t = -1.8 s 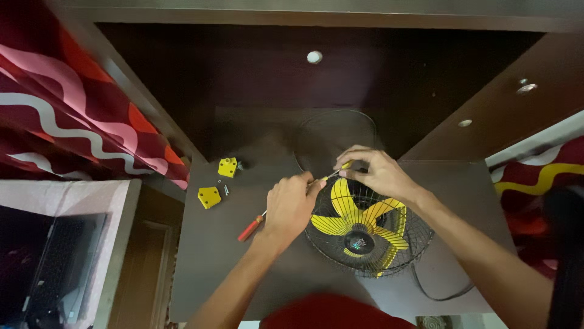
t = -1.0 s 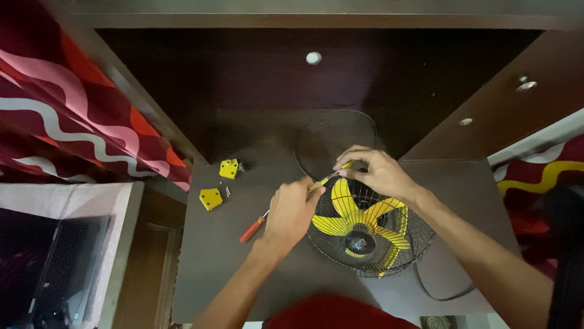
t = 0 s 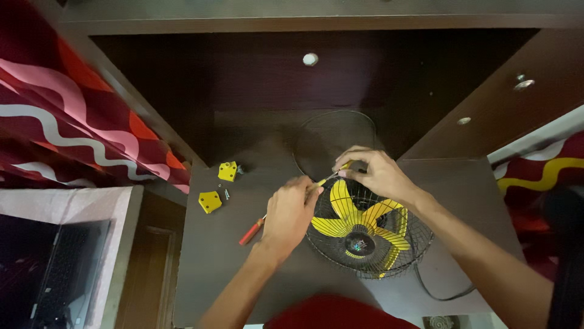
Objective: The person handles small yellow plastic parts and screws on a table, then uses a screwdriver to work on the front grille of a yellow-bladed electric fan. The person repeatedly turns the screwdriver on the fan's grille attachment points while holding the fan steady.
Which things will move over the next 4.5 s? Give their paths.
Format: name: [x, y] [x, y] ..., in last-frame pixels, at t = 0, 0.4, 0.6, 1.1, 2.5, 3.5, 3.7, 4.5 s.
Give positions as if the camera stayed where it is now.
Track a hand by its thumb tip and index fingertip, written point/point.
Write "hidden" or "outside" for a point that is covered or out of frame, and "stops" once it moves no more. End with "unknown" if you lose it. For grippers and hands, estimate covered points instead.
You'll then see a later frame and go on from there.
left hand: [319, 189]/[310, 191] [316, 195]/[307, 186] [318, 191]/[308, 187] [317, 201]/[304, 178] [317, 189]/[305, 188] [317, 193]/[306, 187] [317, 192]/[307, 190] [314, 186]/[313, 193]

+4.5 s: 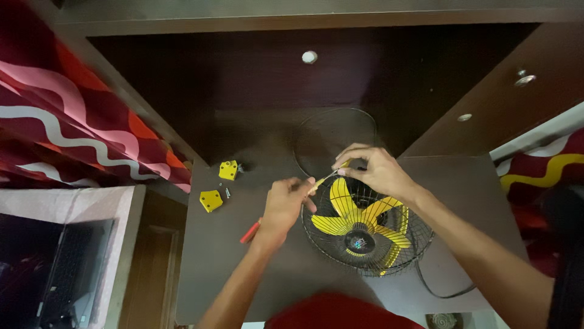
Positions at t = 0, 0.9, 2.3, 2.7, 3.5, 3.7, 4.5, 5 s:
left hand: [315, 182]/[314, 190] [316, 192]/[305, 184] [315, 193]/[304, 180] [315, 184]/[308, 188] [318, 191]/[306, 184] [317, 189]/[304, 180] [311, 185]/[303, 185] [312, 192]/[298, 179]

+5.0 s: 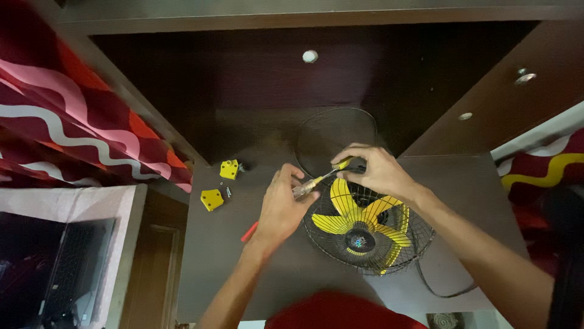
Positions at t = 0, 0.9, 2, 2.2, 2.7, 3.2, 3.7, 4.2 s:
left hand: [314, 193]/[300, 179] [310, 188]/[300, 182] [306, 186]/[296, 182] [307, 180]/[296, 192] [311, 185]/[300, 186] [315, 190]/[297, 188] [310, 183]/[301, 197] [311, 187]/[303, 197]

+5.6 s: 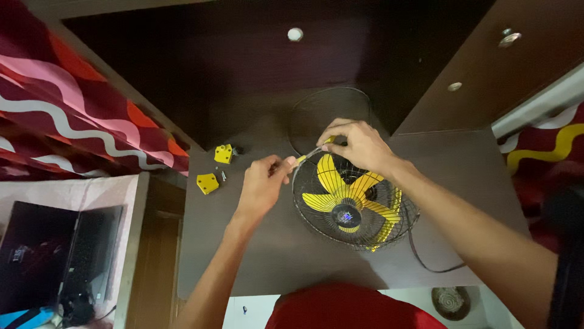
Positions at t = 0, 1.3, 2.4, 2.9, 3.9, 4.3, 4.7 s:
left hand: [295, 160]/[286, 175] [292, 161]/[286, 167] [299, 169]/[287, 166] [294, 157]/[284, 165] [284, 159]/[273, 160] [282, 150]/[274, 165] [285, 158]/[274, 170]

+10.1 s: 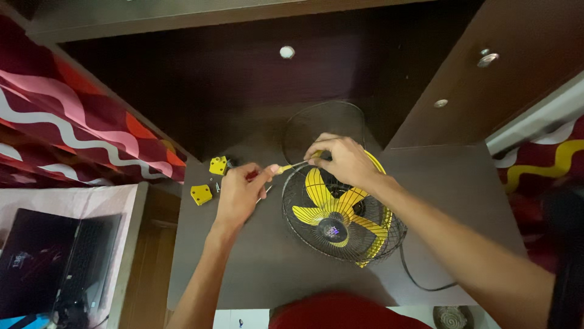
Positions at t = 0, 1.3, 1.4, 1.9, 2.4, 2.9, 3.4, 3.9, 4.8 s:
left hand: [275, 170]/[267, 187] [269, 168]/[260, 169] [268, 167]/[262, 173] [273, 171]/[262, 161] [267, 158]/[262, 166] [261, 160]/[263, 175] [255, 160]/[260, 162] [249, 163]/[258, 168] [258, 159]/[261, 172]

